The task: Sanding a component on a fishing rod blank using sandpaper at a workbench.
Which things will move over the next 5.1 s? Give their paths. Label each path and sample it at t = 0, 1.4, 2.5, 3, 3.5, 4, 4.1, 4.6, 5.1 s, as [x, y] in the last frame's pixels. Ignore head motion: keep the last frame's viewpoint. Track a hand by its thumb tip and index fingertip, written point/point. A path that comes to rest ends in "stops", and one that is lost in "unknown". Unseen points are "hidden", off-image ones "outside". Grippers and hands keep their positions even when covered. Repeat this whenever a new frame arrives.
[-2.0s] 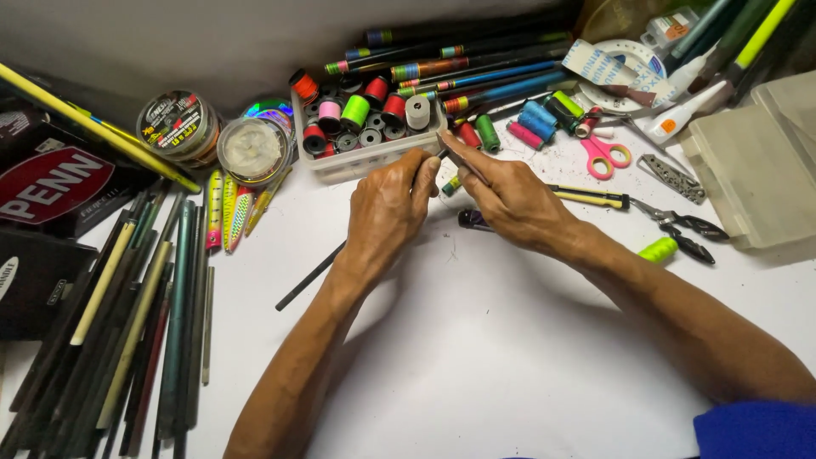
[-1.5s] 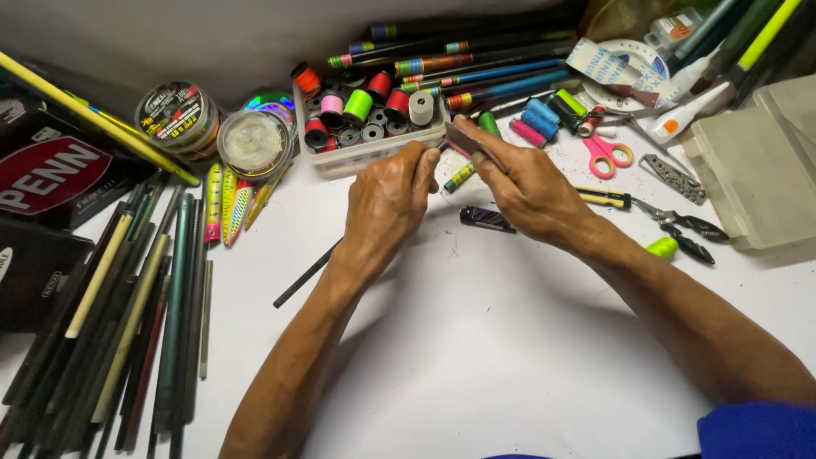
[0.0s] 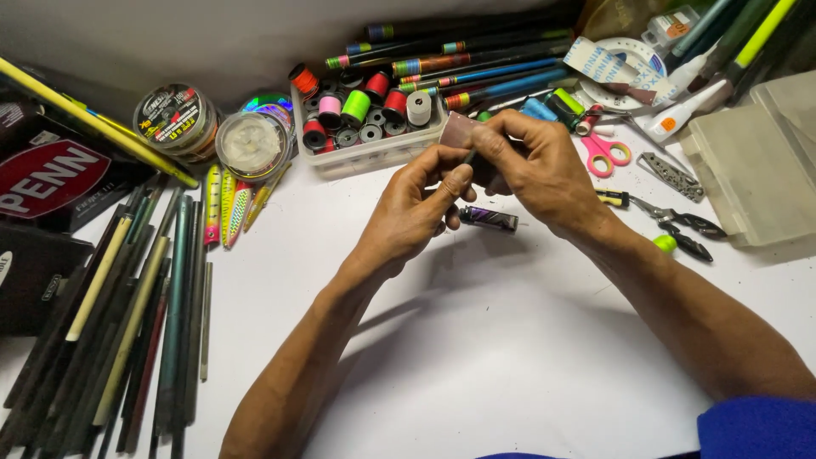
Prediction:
thin black rod blank section: [444, 189] [370, 228] [365, 231] [363, 229] [359, 229] [356, 220] [359, 221] [364, 226] [362, 228]
folded reddish-brown sandpaper: [464, 134] [470, 144] [453, 141] [452, 141] [450, 144] [487, 125] [491, 130] [469, 148] [457, 145]
left hand: [467, 165]/[477, 162] [441, 164]/[441, 151] [445, 171]/[445, 162] [443, 170]/[443, 162] [434, 166]/[435, 160] [429, 157]/[430, 150] [433, 157]/[436, 153] [428, 157]/[434, 151] [439, 163]/[440, 152]
right hand: [472, 132]/[469, 151] [461, 165]/[475, 190] [452, 153]/[428, 128] [455, 158]/[434, 128] [460, 167]/[440, 147] [482, 135]/[471, 133] [484, 141]/[484, 134] [460, 160]/[444, 156] [460, 156]/[443, 135]

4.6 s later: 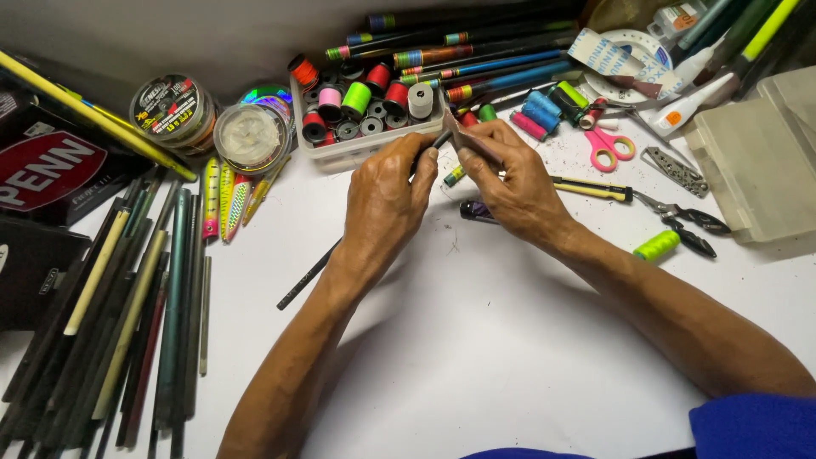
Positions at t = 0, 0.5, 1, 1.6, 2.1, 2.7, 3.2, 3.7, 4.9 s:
left hand: [430, 150]/[436, 144] [441, 157]/[442, 146] [444, 157]/[445, 145] [440, 156]/[441, 145] [428, 149]/[429, 144] [438, 155]/[437, 159] [433, 155]/[430, 156] [428, 145]/[429, 145] [447, 164]/[441, 152]
right hand: [463, 153]/[446, 149] [463, 150]/[445, 128] [464, 150]/[444, 128] [467, 151]/[444, 127] [469, 154]/[443, 128] [466, 154]/[443, 126] [473, 143]/[450, 115] [485, 131]/[464, 97] [463, 145]/[441, 115]

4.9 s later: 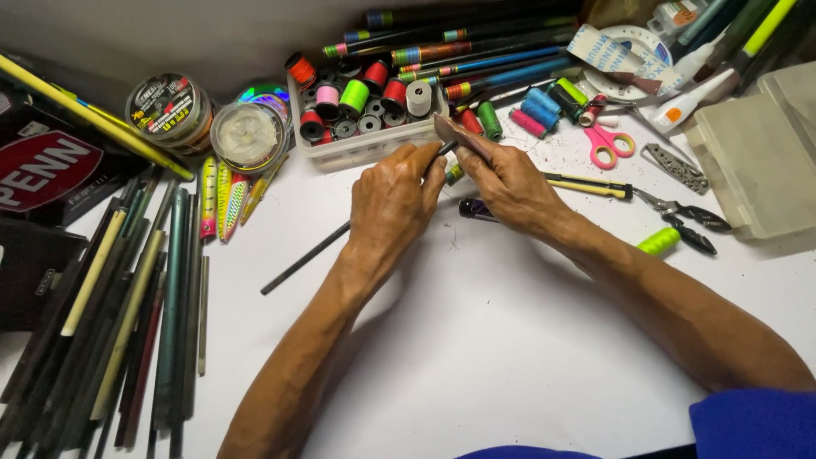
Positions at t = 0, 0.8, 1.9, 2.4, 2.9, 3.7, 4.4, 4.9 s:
folded reddish-brown sandpaper: [455, 135] [455, 134] [460, 134] [460, 133] [465, 135] [459, 132] [471, 127] [457, 135]
left hand: [444, 161]/[439, 150] [441, 163]/[438, 146] [433, 150]/[428, 151] [438, 153]/[433, 154] [420, 145]/[418, 145] [438, 151]/[435, 152] [431, 147]/[426, 150] [439, 153]/[433, 161]
right hand: [460, 141]/[438, 112] [458, 150]/[435, 118] [461, 147]/[436, 113] [464, 149]/[439, 113] [472, 142]/[443, 110] [466, 152]/[441, 115] [477, 142]/[452, 102] [467, 146]/[440, 108]

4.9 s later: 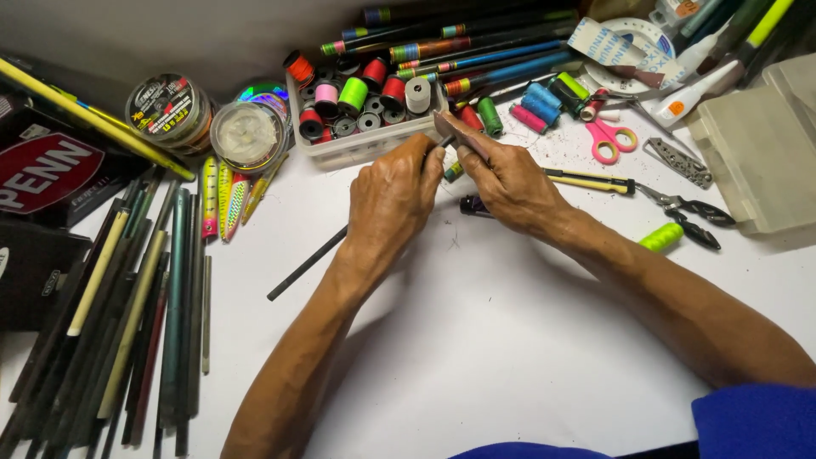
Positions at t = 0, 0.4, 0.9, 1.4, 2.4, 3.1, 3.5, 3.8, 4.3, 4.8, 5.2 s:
thin black rod blank section: [360, 218] [359, 224] [361, 223] [360, 219] [359, 214] [357, 217] [370, 206] [391, 224] [370, 168] [361, 138] [358, 181]
folded reddish-brown sandpaper: [456, 133] [455, 135] [454, 133] [455, 133] [478, 120] [455, 132] [487, 124] [471, 143] [445, 231] [487, 160] [495, 107]
left hand: [438, 151]/[433, 159] [436, 154]/[431, 163] [439, 155]/[435, 162] [439, 154]/[435, 158] [423, 140]/[426, 147] [433, 147]/[431, 159] [416, 133]/[426, 120] [424, 132]/[435, 92] [263, 81]/[259, 83] [452, 151]/[458, 117] [449, 146]/[453, 126]
right hand: [467, 144]/[439, 106] [466, 146]/[435, 108] [463, 143]/[433, 108] [460, 148]/[433, 110] [486, 125]/[459, 93] [466, 149]/[435, 115] [499, 122]/[480, 86] [481, 152]/[455, 100] [434, 232]/[448, 250] [464, 170]/[469, 171] [498, 108]/[497, 58]

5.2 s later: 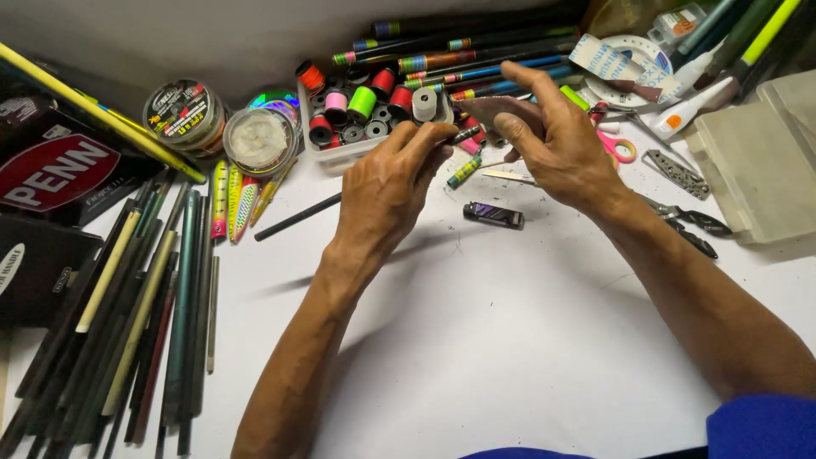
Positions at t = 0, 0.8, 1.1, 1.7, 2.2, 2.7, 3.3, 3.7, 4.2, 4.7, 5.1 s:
thin black rod blank section: [367, 184] [360, 204] [354, 204] [352, 206] [363, 212] [363, 214] [359, 208] stops
folded reddish-brown sandpaper: [500, 116] [456, 140] stops
left hand: [455, 152]/[460, 133] [443, 159]/[438, 155] [438, 159]/[431, 155] [432, 155]/[426, 151] [449, 159]/[442, 161] [449, 166]/[440, 164] [443, 158]/[436, 156] [442, 157]/[435, 156] [452, 167]/[437, 171] [452, 161]/[439, 166] [455, 168]/[439, 172]
right hand: [502, 116]/[502, 69] [465, 154]/[441, 128] [465, 160]/[444, 136] [470, 153]/[440, 125] [469, 157]/[439, 117] [472, 165]/[440, 119] [474, 166]/[442, 124] [471, 164]/[441, 120] [472, 172]/[442, 142] [477, 175]/[445, 142] [469, 173]/[437, 140]

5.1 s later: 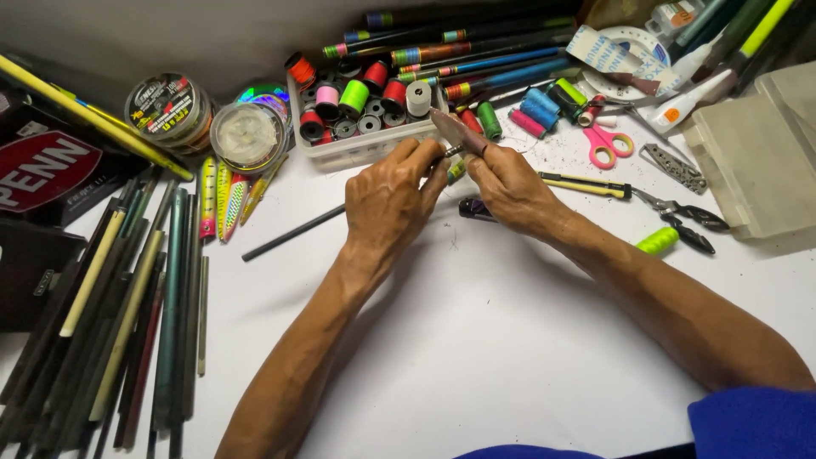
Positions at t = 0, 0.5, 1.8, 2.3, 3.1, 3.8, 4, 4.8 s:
thin black rod blank section: [352, 204] [344, 199] [366, 192] [355, 203] [357, 206] [367, 205] [361, 207] [350, 212]
folded reddish-brown sandpaper: [456, 133] [455, 132] [470, 115] [452, 130] [451, 130] [464, 122] [456, 129] [453, 132]
left hand: [450, 163]/[434, 167] [440, 153]/[425, 158] [439, 142]/[435, 145] [436, 148]/[430, 153] [437, 146]/[436, 158] [443, 148]/[440, 135] [445, 152]/[441, 145] [443, 160]/[445, 144]
right hand: [465, 168]/[432, 133] [465, 163]/[434, 133] [475, 132]/[442, 94] [465, 156]/[442, 109] [466, 152]/[441, 132] [474, 137]/[446, 107] [470, 150]/[445, 123] [457, 156]/[435, 141]

